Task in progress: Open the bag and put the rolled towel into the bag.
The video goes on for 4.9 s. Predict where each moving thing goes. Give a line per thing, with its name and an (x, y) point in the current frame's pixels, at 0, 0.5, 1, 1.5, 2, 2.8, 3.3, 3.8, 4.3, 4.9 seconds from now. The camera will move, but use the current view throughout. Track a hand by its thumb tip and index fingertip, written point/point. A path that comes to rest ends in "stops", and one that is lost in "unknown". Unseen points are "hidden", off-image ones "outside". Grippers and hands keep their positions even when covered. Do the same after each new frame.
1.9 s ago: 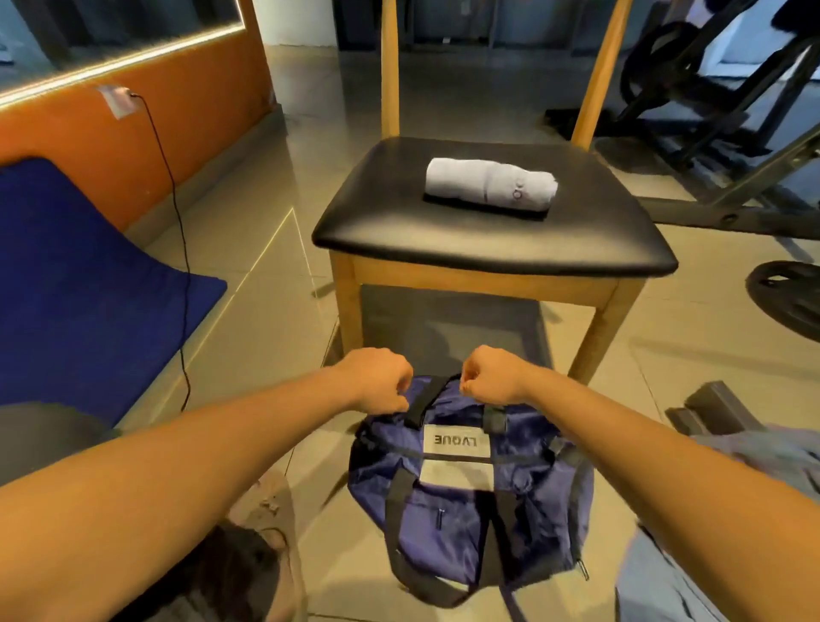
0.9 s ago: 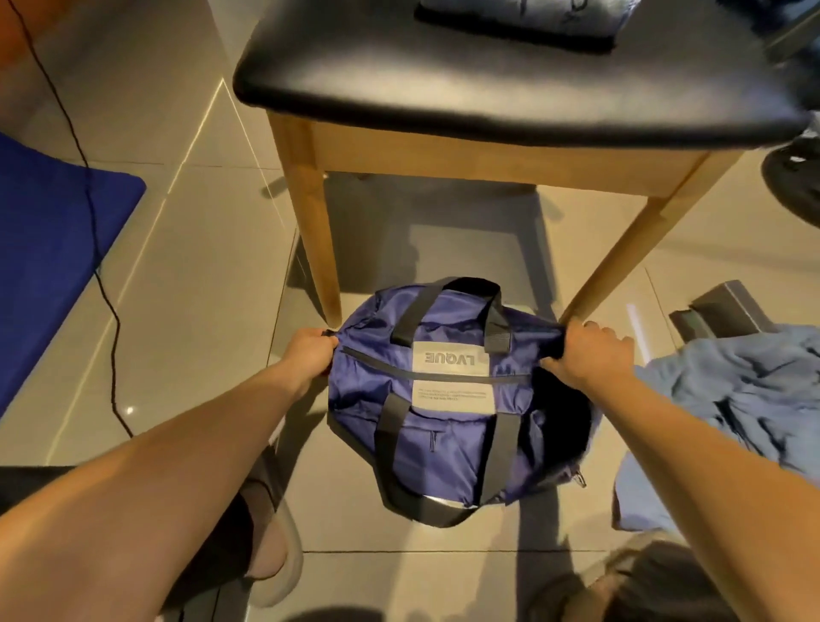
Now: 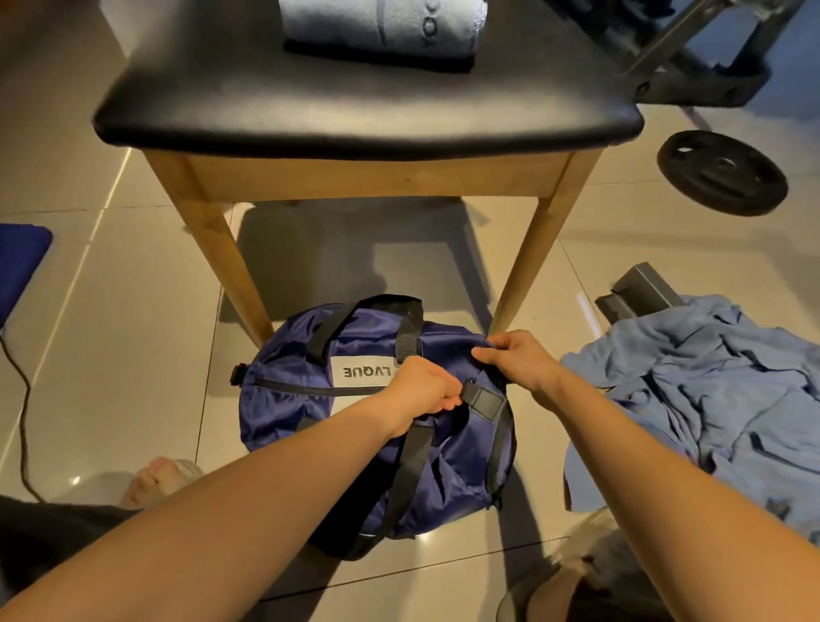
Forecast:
navy blue duffel bag: (378, 413) (376, 426) (375, 422) (374, 421) (402, 409) (402, 415) (407, 420) (407, 413) (409, 411) (411, 417)
left hand: (454, 390)/(459, 395) (463, 359)/(458, 365) (468, 372)/(463, 367) (472, 389)/(462, 392) (380, 376)/(366, 371) (332, 382)/(328, 390) (337, 437)/(331, 404) (354, 434)/(354, 358) (361, 419)/(363, 336) (364, 436)/(358, 354)
right hand: (475, 353)/(479, 364) (461, 389)/(471, 382) (483, 362)/(493, 385) (499, 385)/(497, 375) (546, 356)/(539, 361) (493, 365)/(497, 362) (461, 400)/(456, 383) (420, 442)/(418, 424) (408, 440)/(410, 412) (453, 407)/(449, 371)

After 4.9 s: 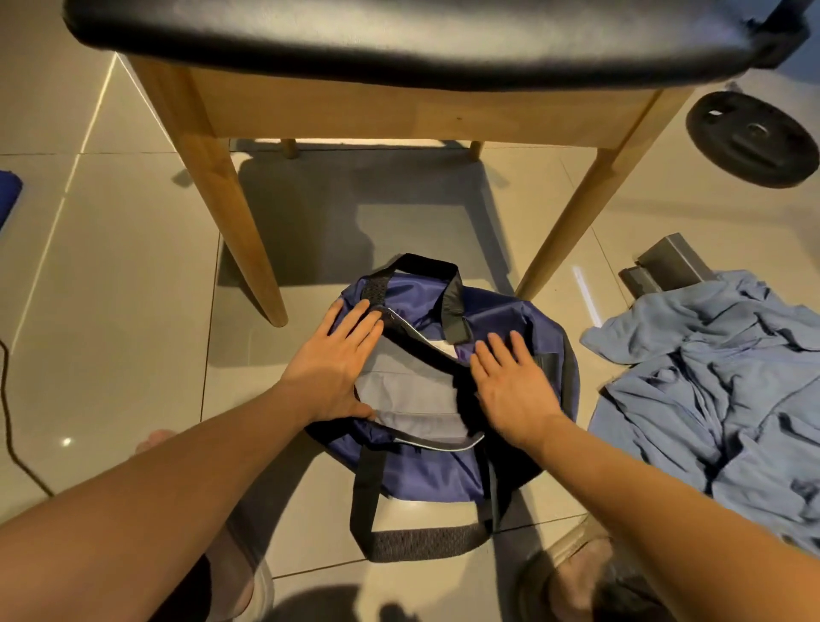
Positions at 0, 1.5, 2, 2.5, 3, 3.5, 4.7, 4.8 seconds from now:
navy blue duffel bag: (438, 395) (437, 426) (437, 426) (437, 426) (437, 426) (431, 383) (424, 395) (426, 394)
rolled light blue towel: outside outside outside (366, 106) (419, 353) (411, 410) (358, 372) (354, 372)
left hand: (383, 413)/(374, 325) (393, 245)/(388, 222) outside outside/(339, 22) (416, 290)/(400, 302) (366, 338)/(363, 342) (360, 327)/(359, 329) (352, 331)/(351, 336)
right hand: (479, 383)/(473, 345) (474, 6)/(486, 49) outside (363, 152)/(381, 121) (402, 338)/(406, 329) (391, 399)/(415, 387) (354, 407)/(361, 397) (355, 415)/(360, 398)

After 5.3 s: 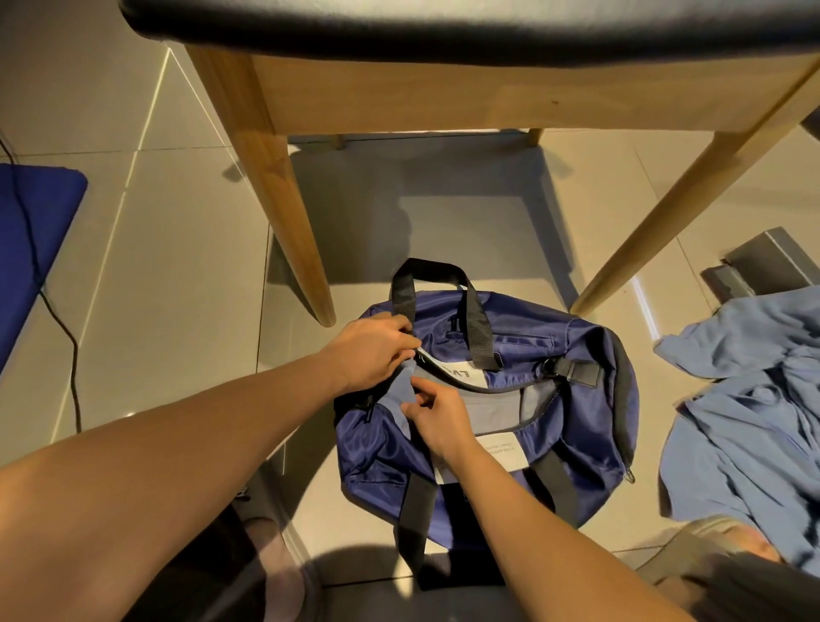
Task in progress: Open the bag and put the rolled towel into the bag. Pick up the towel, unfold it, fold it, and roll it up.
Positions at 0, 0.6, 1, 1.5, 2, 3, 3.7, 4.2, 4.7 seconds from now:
navy blue duffel bag: (487, 417) (553, 472) hidden hidden hidden hidden hidden hidden hidden
rolled light blue towel: (401, 400) (420, 409) (454, 429) stops
left hand: (412, 349)/(414, 348) (407, 361)/(414, 354) (616, 356)/(610, 355) (766, 418)/(748, 377) outside unknown
right hand: (403, 403)/(408, 374) (447, 400)/(433, 396) (701, 359)/(685, 366) outside outside outside unknown

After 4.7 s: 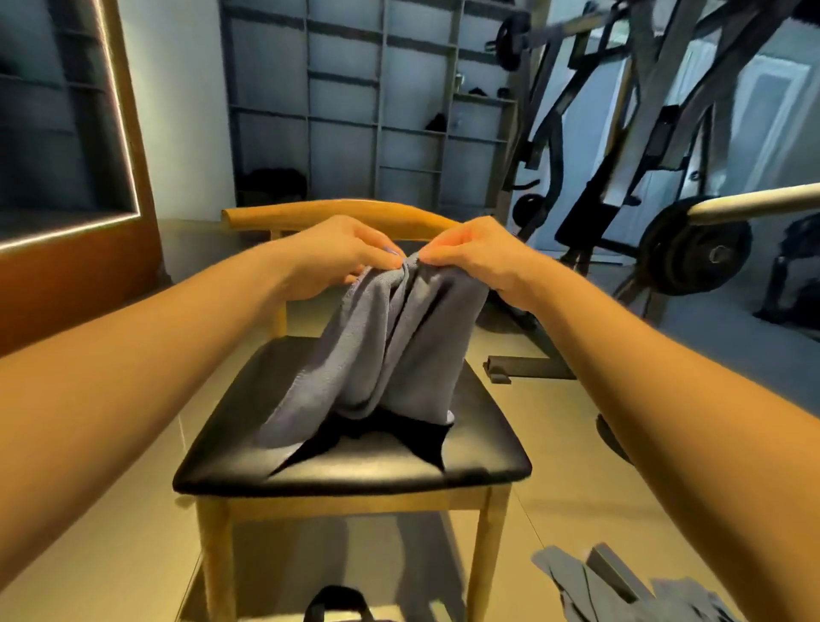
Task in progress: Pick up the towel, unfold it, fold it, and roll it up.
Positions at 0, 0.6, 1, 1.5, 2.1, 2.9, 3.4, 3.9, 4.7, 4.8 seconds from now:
blue-grey yoga fitness towel: (384, 344) (384, 374) (404, 240) (372, 350) (346, 338) (351, 353) (363, 381) (406, 398) (428, 420) (428, 419)
left hand: (403, 266)/(409, 270) (302, 297)/(309, 298) (309, 146)/(315, 151) (238, 169)/(241, 166) (331, 188)/(322, 186) (371, 222)/(377, 227) (352, 332)/(351, 329) (388, 421)/(386, 423) (409, 502)/(408, 474) (401, 491)/(400, 479)
right hand: (422, 256)/(419, 266) (475, 324)/(466, 336) (523, 166)/(528, 186) (509, 200)/(513, 205) (418, 196)/(402, 199) (370, 231)/(385, 240) (407, 241)/(407, 243) (442, 293)/(436, 294) (494, 349)/(491, 347) (495, 348)/(492, 346)

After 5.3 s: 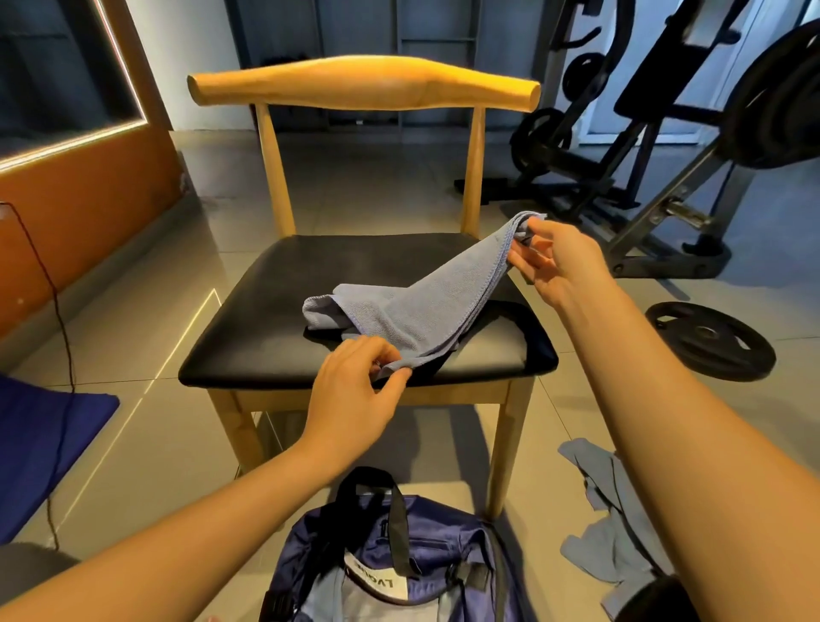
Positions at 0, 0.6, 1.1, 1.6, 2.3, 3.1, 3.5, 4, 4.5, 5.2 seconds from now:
blue-grey yoga fitness towel: (423, 305) (421, 310) (428, 303) (316, 172) (291, 84) (339, 120) (339, 279) (327, 340) (347, 342) (350, 351)
left hand: (406, 370)/(394, 373) (410, 397)/(393, 395) (379, 335)/(377, 335) (144, 22)/(149, 23) outside outside (230, 313)/(232, 319) (219, 385)/(217, 391) (296, 252)/(290, 258) (294, 249)/(291, 255)
right hand: (525, 227)/(524, 227) (526, 230)/(525, 232) (537, 221)/(537, 224) outside outside outside (475, 306)/(471, 316) (457, 398)/(454, 405) (414, 277)/(404, 279) (383, 263)/(373, 269)

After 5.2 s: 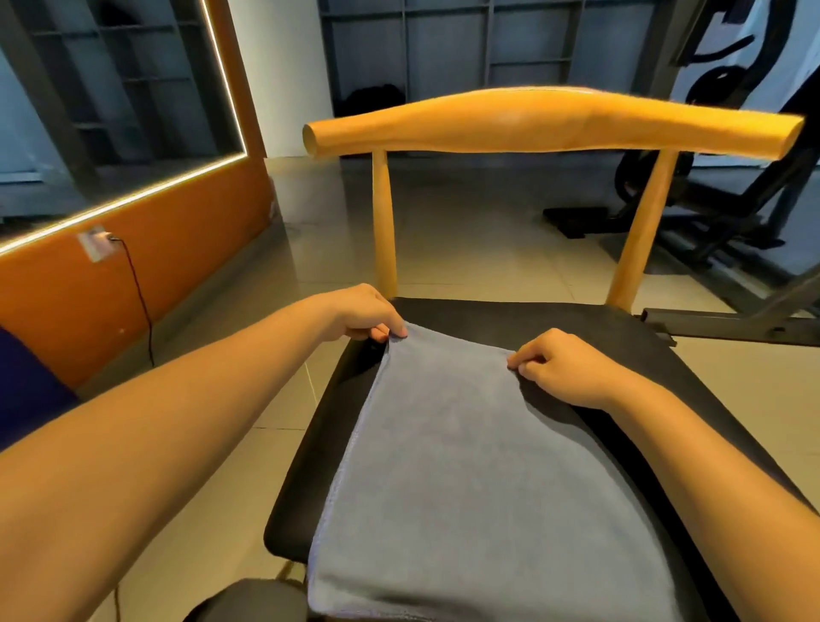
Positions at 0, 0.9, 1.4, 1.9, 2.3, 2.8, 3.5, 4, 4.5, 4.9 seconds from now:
blue-grey yoga fitness towel: (474, 481) (494, 504) (487, 499) (484, 496) (486, 499) (488, 498) (499, 485) (498, 483) (490, 482) (489, 473)
left hand: (405, 328)/(399, 334) (534, 366)/(515, 367) (490, 372)/(489, 390) (474, 369)/(470, 386) (477, 370)/(472, 388) (487, 367)/(483, 381) (504, 381)/(486, 349) (503, 383)/(485, 351) (491, 375)/(469, 348) (412, 344)/(394, 347)
right hand: (524, 361)/(506, 363) (565, 407)/(541, 407) (523, 400)/(544, 409) (529, 397)/(538, 402) (535, 382)/(544, 389) (539, 394)/(549, 386) (576, 366)/(602, 377) (617, 338)/(623, 345) (603, 351)/(613, 360) (594, 351)/(602, 354)

